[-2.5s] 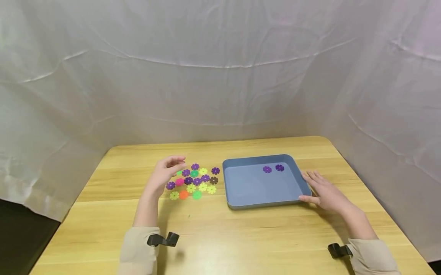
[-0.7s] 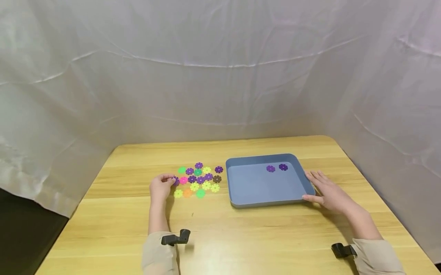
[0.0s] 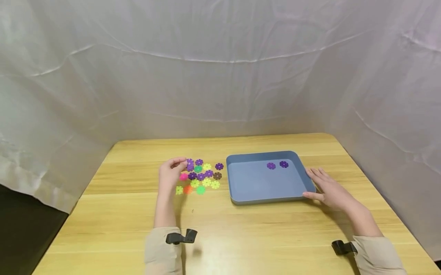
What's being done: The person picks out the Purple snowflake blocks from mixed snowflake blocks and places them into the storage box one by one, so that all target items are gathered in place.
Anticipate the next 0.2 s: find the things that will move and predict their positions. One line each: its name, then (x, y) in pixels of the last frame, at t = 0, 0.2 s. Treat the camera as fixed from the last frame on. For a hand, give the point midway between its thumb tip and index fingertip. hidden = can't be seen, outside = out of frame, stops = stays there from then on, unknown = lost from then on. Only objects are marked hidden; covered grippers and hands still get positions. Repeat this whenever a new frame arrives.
purple snowflake block: (189, 163) (200, 161)

